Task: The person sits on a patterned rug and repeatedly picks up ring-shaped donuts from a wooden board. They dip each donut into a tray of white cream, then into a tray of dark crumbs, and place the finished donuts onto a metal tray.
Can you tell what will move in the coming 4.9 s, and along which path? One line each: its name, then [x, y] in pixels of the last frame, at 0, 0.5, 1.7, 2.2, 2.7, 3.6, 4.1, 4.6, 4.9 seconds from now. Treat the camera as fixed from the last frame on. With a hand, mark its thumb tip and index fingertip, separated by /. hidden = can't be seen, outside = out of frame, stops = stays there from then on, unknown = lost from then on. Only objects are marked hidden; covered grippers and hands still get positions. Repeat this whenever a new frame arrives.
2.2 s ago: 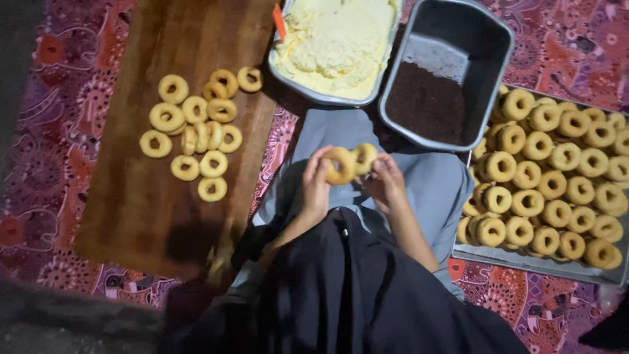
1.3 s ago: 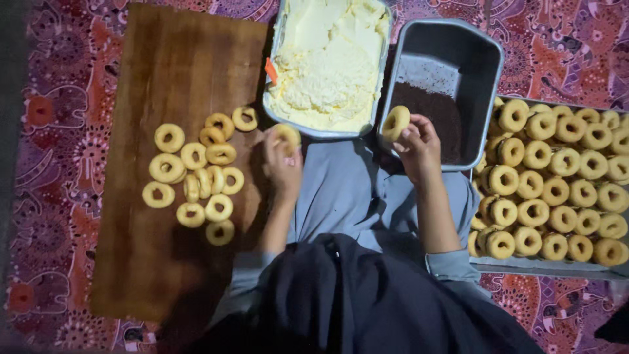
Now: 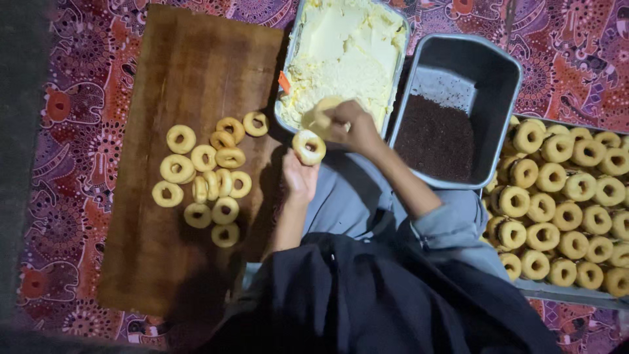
golden ring donut: [309, 148] [319, 144] [442, 146] outside hidden hidden hidden hidden hidden
golden ring donut: [328, 111] [359, 135] [444, 132] outside outside outside stops
golden ring donut: [225, 234] [225, 234] [225, 234] [225, 234] [225, 234] [230, 206] [248, 189] [383, 172] [328, 153]
golden ring donut: [225, 210] [225, 210] [225, 210] [225, 210] [225, 210] [228, 190] [235, 187] [339, 191] [318, 173]
left hand: [291, 148]/[303, 137] [306, 149]/[319, 134] [431, 135]/[442, 129] [356, 147]/[353, 132] [250, 189]/[240, 184] [228, 206]/[216, 210] [247, 187]/[229, 194] [332, 194]/[328, 180] [302, 159]/[324, 159]
right hand: [326, 132]/[326, 119] [357, 155]/[355, 140] [475, 140]/[493, 127] outside outside [532, 218]/[549, 215] [422, 193]/[431, 184] [382, 174]/[383, 161] [336, 166]/[336, 147]

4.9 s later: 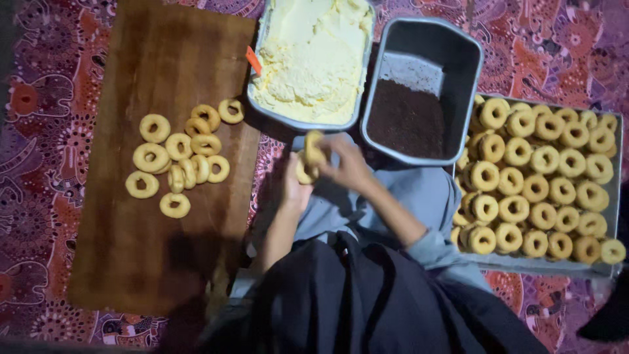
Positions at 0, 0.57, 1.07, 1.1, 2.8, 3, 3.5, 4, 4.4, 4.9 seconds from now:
golden ring donut: [314, 148] [319, 82] [314, 102] [307, 113] [587, 190] outside [624, 222] [624, 226] stops
golden ring donut: [306, 170] [283, 131] [295, 136] [296, 137] [574, 192] hidden hidden hidden hidden hidden
golden ring donut: [217, 168] [217, 168] [217, 168] [217, 168] [217, 168] [217, 168] [217, 168] [217, 168] [246, 171] [330, 181]
golden ring donut: [200, 168] [200, 168] [200, 168] [200, 168] [200, 168] [200, 168] [200, 168] [200, 168] [230, 175] [311, 199]
left hand: [290, 156]/[311, 157] [262, 132]/[282, 121] [274, 134]/[291, 124] [277, 133]/[294, 123] [387, 123]/[386, 111] [336, 130]/[338, 123] [259, 184]/[256, 180] [246, 179]/[220, 171] [257, 177]/[246, 176] [298, 183]/[301, 181]
right hand: [322, 161]/[323, 143] [313, 108]/[310, 94] [318, 120]/[314, 108] [318, 131]/[312, 119] [585, 200]/[591, 201] outside [620, 211]/[614, 205] [606, 207]/outside [477, 193]/[488, 181] [327, 193]/[328, 171]

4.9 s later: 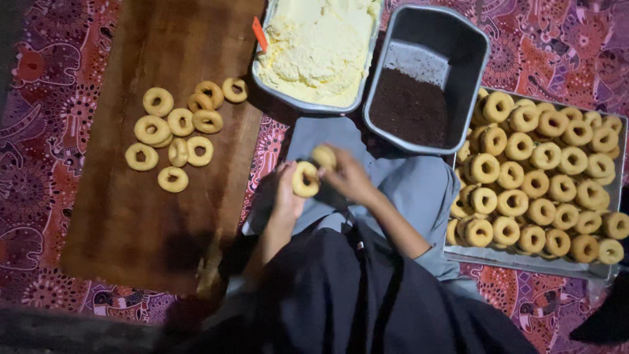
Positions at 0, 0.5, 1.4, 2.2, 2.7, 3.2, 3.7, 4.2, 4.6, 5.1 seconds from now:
golden ring donut: [324, 158] [317, 60] [292, 111] [438, 117] [423, 103] [608, 173] [591, 193] hidden hidden hidden
golden ring donut: [306, 179] [285, 128] [283, 114] [402, 117] [418, 113] [600, 178] hidden hidden hidden hidden
golden ring donut: [207, 121] [207, 121] [207, 121] [207, 121] [207, 121] [207, 121] [207, 121] [207, 121] [226, 129] [306, 150]
browned ring donut: [200, 103] [200, 103] [200, 103] [200, 103] [200, 103] [200, 103] [200, 103] [200, 103] [217, 114] [292, 152]
left hand: [293, 163]/[297, 161] [266, 122]/[278, 118] [272, 120]/[289, 110] [397, 117]/[397, 111] [398, 109]/[409, 103] [378, 128]/[379, 109] [283, 166]/[277, 159] [227, 185]/[216, 179] [227, 141]/[200, 106] [306, 153]/[286, 141]
right hand: [322, 171]/[323, 150] [316, 83]/[307, 68] [312, 125]/[305, 112] [447, 123]/[443, 114] [444, 107]/[458, 94] [593, 179]/[605, 175] [592, 187]/[593, 180] [617, 165]/outside [516, 152]/[531, 137] [321, 183]/[318, 166]

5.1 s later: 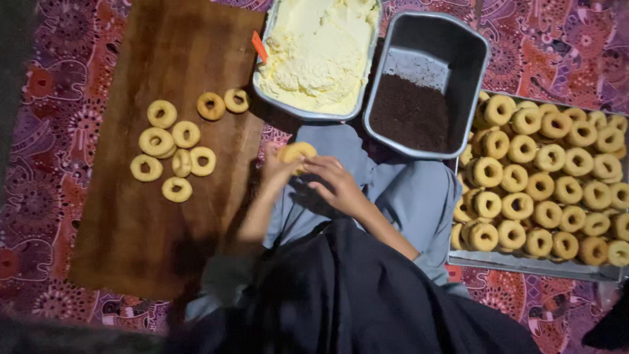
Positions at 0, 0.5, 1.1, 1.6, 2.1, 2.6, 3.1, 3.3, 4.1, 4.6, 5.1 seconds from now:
golden ring donut: [300, 154] [330, 156] [282, 86] [274, 111] [329, 89] [415, 119] [439, 98] [423, 103] outside [618, 162] [622, 161]
browned ring donut: [287, 156] [308, 158] [278, 126] [274, 130] [298, 126] [392, 113] [400, 111] [410, 117] hidden hidden hidden
left hand: [302, 156]/[282, 145] [296, 164]/[296, 148] [261, 123]/[284, 118] [263, 126]/[280, 118] [278, 123]/[298, 120] [385, 117]/[380, 115] [384, 110]/[395, 110] [393, 113]/[404, 111] [321, 168]/[310, 146] [329, 166]/[319, 145] [250, 137]/[236, 129]
right hand: [316, 188]/[312, 171] [338, 167]/[340, 153] [294, 113]/[291, 102] [296, 131]/[286, 119] [331, 117]/[325, 102] [415, 123]/[416, 118] [429, 118]/[433, 108] [427, 116]/[441, 101] outside [615, 159]/[609, 154] [568, 167]/[582, 156]

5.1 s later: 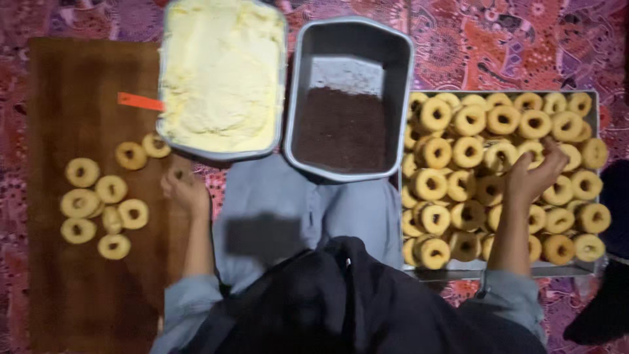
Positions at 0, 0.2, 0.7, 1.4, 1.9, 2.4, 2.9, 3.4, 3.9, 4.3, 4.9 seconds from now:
browned ring donut: [131, 155] [130, 160] [197, 202] [219, 215] [187, 172] [181, 160] [196, 159] [278, 150] [324, 113] [328, 127] [541, 126]
golden ring donut: [156, 145] [158, 146] [183, 160] [235, 190] [179, 108] [149, 156] [191, 162] [309, 124] [353, 119] [335, 111] [553, 117]
left hand: [194, 171]/[177, 166] [184, 152]/[165, 139] [222, 192]/[215, 187] [216, 193]/[228, 193] [192, 165]/[206, 156] [185, 148]/[204, 137] [196, 152]/[212, 138] [271, 141]/[283, 134] [319, 118]/[319, 112] [323, 119]/[333, 110] [278, 137]/[286, 127]
right hand: [531, 159]/[545, 145] [480, 173]/[493, 163] [300, 208]/[302, 184] [265, 186]/[259, 172] [213, 123]/[206, 115] [198, 148]/[192, 139] [227, 170]/[218, 158] [315, 126]/[319, 119] [370, 118]/[361, 109] [340, 125]/[338, 111] [554, 122]/[553, 127]

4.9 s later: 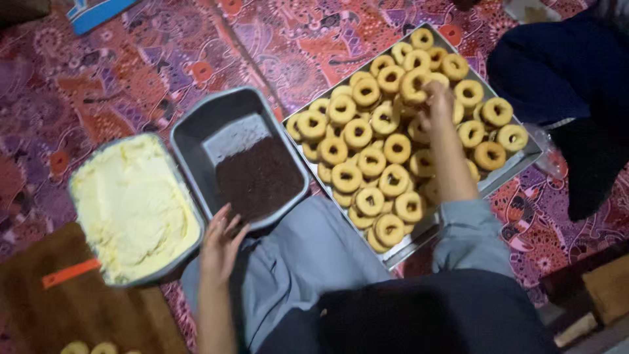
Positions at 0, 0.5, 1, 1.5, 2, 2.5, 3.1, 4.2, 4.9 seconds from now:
golden ring donut: [417, 86] [440, 44] [436, 48] [419, 83] stops
golden ring donut: outside outside outside outside outside outside [161, 334] [104, 326] [147, 272]
golden ring donut: outside outside outside outside outside outside [170, 338] [146, 296] [171, 273]
right hand: [428, 85]/[431, 88] [448, 36]/[448, 31] [449, 41]/[465, 26] [295, 194]/[293, 179] [235, 271]/[226, 267] [236, 292]/[229, 289] [207, 297]/[198, 273] [175, 289]/[156, 290] [207, 250]/[193, 248]

